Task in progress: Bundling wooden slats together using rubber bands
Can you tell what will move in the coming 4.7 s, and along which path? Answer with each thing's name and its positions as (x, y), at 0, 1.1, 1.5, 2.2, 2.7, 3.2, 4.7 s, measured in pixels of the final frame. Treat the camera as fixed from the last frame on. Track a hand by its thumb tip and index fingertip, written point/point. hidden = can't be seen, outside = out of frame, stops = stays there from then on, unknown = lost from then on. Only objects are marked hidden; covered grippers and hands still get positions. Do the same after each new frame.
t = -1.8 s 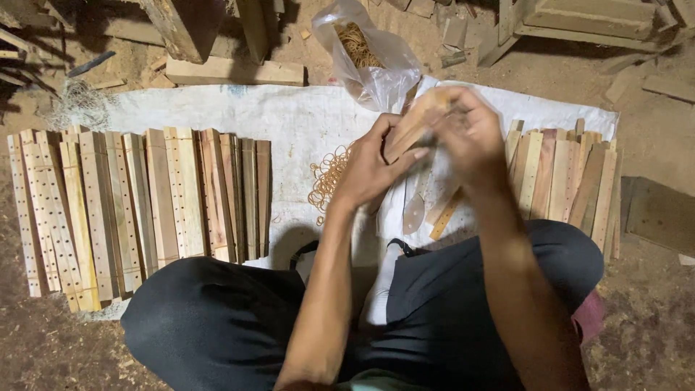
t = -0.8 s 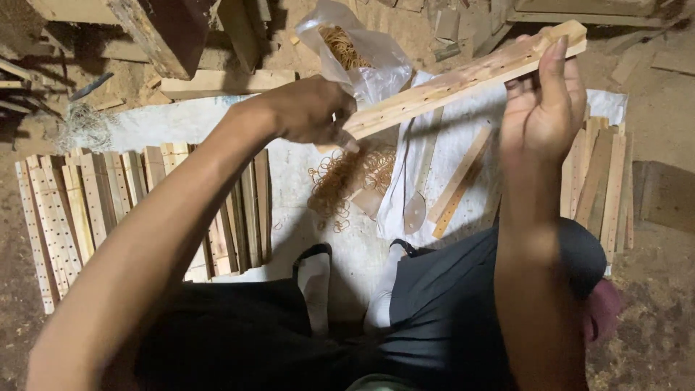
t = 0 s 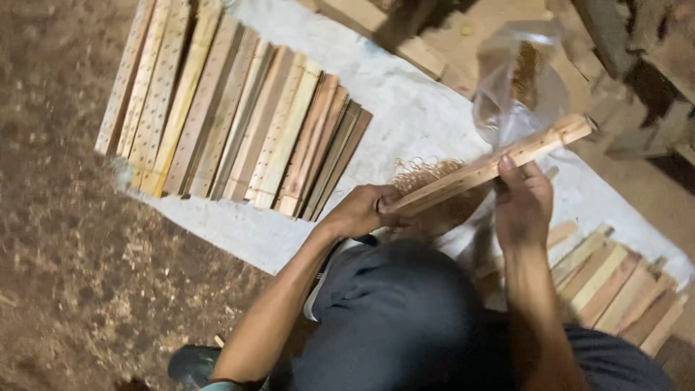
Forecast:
banded bundle of tan wooden slats: (489, 166) (274, 114) (272, 108) (257, 111) stops
pair of pale drilled wooden slats: (554, 236) (554, 236) (554, 236) (554, 236) (554, 236) (564, 243) (583, 243)
left hand: (402, 219)/(399, 206) (246, 183)/(233, 167) (236, 169)/(228, 148) (428, 114)/(433, 94) (540, 204)/(536, 202) (482, 266)/(495, 239) (509, 257)/(504, 254)
right hand: (508, 153)/(502, 153) (259, 103)/(281, 96) (263, 107)/(280, 93) (431, 112)/(431, 108) (561, 218)/(562, 215) (511, 251)/(509, 254) (506, 278)/(533, 284)

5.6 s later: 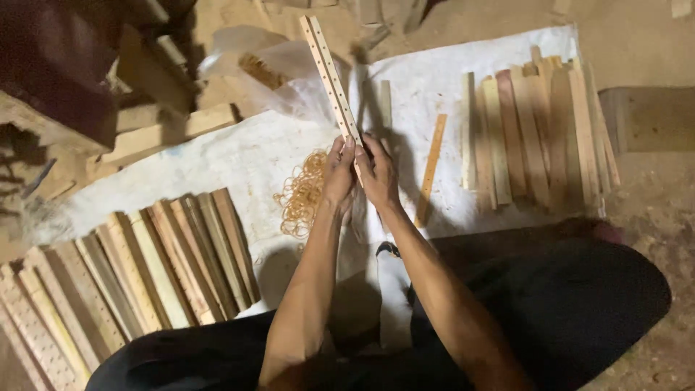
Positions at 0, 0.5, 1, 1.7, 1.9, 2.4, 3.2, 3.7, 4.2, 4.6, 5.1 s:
pair of pale drilled wooden slats: (332, 92) (258, 64) (180, 77) (244, 126) (244, 122) (240, 107) (244, 87) (262, 113) (256, 123) (249, 127) (226, 102)
tan rubber band: hidden hidden hidden hidden hidden hidden hidden hidden (279, 111) (178, 131) (156, 180)
left hand: (348, 142)/(353, 135) (256, 123)/(252, 109) outside/(10, 64) (187, 187)/(172, 162) (183, 191)/(168, 165) (205, 172)/(160, 109) (207, 145)/(167, 108) (217, 157)/(201, 126) (230, 157)/(222, 148) (228, 157)/(218, 143) (193, 137)/(192, 138)
right hand: (361, 147)/(360, 132) (271, 153)/(262, 106) (166, 200)/(113, 124) (124, 147)/(94, 114) (116, 145)/(86, 101) (126, 167)/(82, 130) (308, 163)/(297, 153) (332, 183)/(329, 179) (279, 107)/(282, 103) (191, 132)/(186, 119) (195, 221)/(219, 215)

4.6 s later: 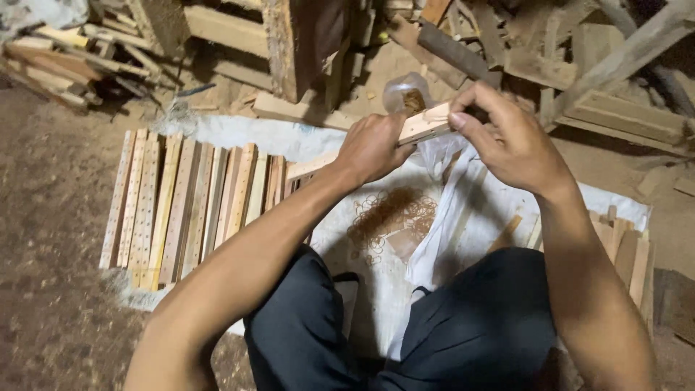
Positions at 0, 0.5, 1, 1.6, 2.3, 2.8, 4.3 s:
pair of pale drilled wooden slats: (386, 139) (378, 113) (386, 102) (386, 135) (404, 154) (364, 93) (416, 134)
tan rubber band: (440, 115) (400, 135) (416, 118) (418, 123) (418, 133) (310, 50) hidden
left hand: (407, 149)/(403, 136) (400, 123)/(392, 123) (404, 121)/(396, 89) (400, 150)/(400, 114) (407, 172)/(402, 159) (349, 74)/(339, 62) (416, 158)/(407, 162)
right hand: (451, 120)/(451, 112) (400, 175)/(420, 181) (448, 121)/(460, 74) (417, 138)/(425, 99) (414, 146)/(421, 120) (421, 160)/(415, 133) (404, 142)/(408, 120)

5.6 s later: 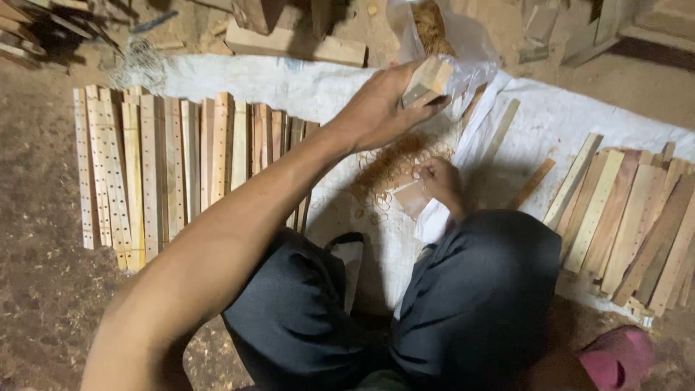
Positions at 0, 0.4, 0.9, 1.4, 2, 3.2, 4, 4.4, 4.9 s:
pair of pale drilled wooden slats: (424, 85) (424, 81) (423, 74) (357, 87) (369, 89) (379, 67) (396, 88) (415, 90) (430, 101)
tan rubber band: hidden hidden hidden (261, 107) (282, 100) hidden hidden hidden hidden
tan rubber band: hidden (464, 64) (451, 71) (468, 76) (497, 48) (395, 61) (447, 69) (448, 57) (475, 47)
left hand: (435, 108)/(437, 92) (429, 112)/(425, 92) (428, 97)/(421, 76) (408, 73)/(408, 63) (414, 86)/(419, 74) (408, 20)/(397, 41) (439, 93)/(434, 64) (461, 101)/(451, 70) (451, 109)/(445, 92)
right hand: (426, 166)/(422, 163) (470, 61)/(468, 63) (446, 82)/(450, 84) (471, 57)/(463, 75) (521, 28)/(516, 41) (444, 140)/(445, 160) (431, 88)/(444, 39) (447, 67)/(452, 35) (459, 70)/(470, 49)

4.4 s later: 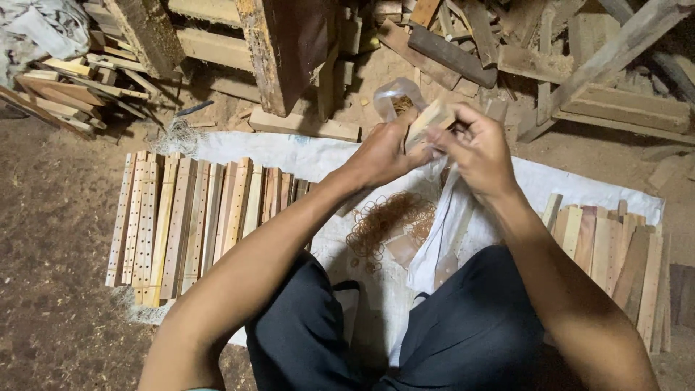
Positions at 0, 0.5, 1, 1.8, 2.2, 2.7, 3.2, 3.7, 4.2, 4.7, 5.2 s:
pair of pale drilled wooden slats: (402, 147) (413, 156) (412, 155) (420, 163) (304, 197) (246, 213) (233, 201) (205, 206) stops
greenish drilled wooden slat: (459, 226) (459, 226) (459, 226) (459, 226) (459, 226) (459, 226) (459, 226) (459, 226) (459, 226) (459, 226) (500, 186)
orange drilled wooden slat: (493, 251) (493, 251) (493, 251) (493, 251) (493, 251) (493, 251) (493, 251) (493, 251) (493, 251) (493, 251) (532, 215)
tan rubber band: (426, 122) (445, 116) (444, 116) hidden hidden hidden hidden hidden hidden hidden hidden
left hand: (437, 154)/(429, 132) (429, 161)/(424, 148) (430, 158)/(425, 146) (357, 229)/(355, 218) (286, 261)/(269, 250) (226, 268)/(210, 253) (221, 253)/(211, 244) (320, 193)/(323, 178) (423, 200)/(420, 196) (441, 247)/(445, 235) (475, 241)/(465, 216)
right hand: (424, 128)/(428, 107) (434, 131)/(441, 117) (430, 130)/(439, 118) (442, 127)/(439, 119) (281, 173)/(295, 161) (223, 195)/(245, 177) (239, 205)/(238, 192) (382, 198)/(378, 190) (483, 210)/(479, 204) (482, 242)/(493, 241) (482, 251)/(505, 242)

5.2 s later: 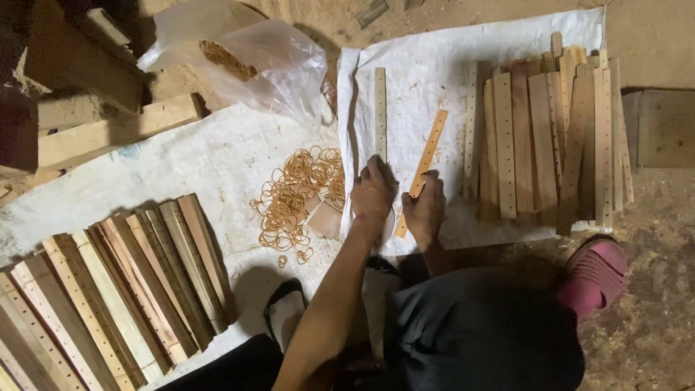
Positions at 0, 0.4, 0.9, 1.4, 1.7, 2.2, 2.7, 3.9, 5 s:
greenish drilled wooden slat: (380, 128) (383, 129) (375, 138) (207, 254) (99, 305) (101, 286) (99, 357) (136, 381) (155, 326)
orange drilled wooden slat: (421, 172) (414, 169) (426, 187) hidden hidden outside outside outside outside
left hand: (396, 184)/(374, 159) (385, 188)/(373, 168) (390, 196)/(388, 178) (274, 364)/(260, 312) outside/(176, 357) outside/(167, 369) outside/(47, 335) (206, 328)/(190, 335) (185, 293)/(194, 315)
right hand: (406, 197)/(425, 176) (404, 193)/(420, 172) (429, 186)/(439, 143) (256, 298)/(221, 196) (142, 369)/(122, 259) (146, 345)/(144, 305) (219, 336)/(240, 333) outside/(118, 371) (278, 230)/(279, 227)

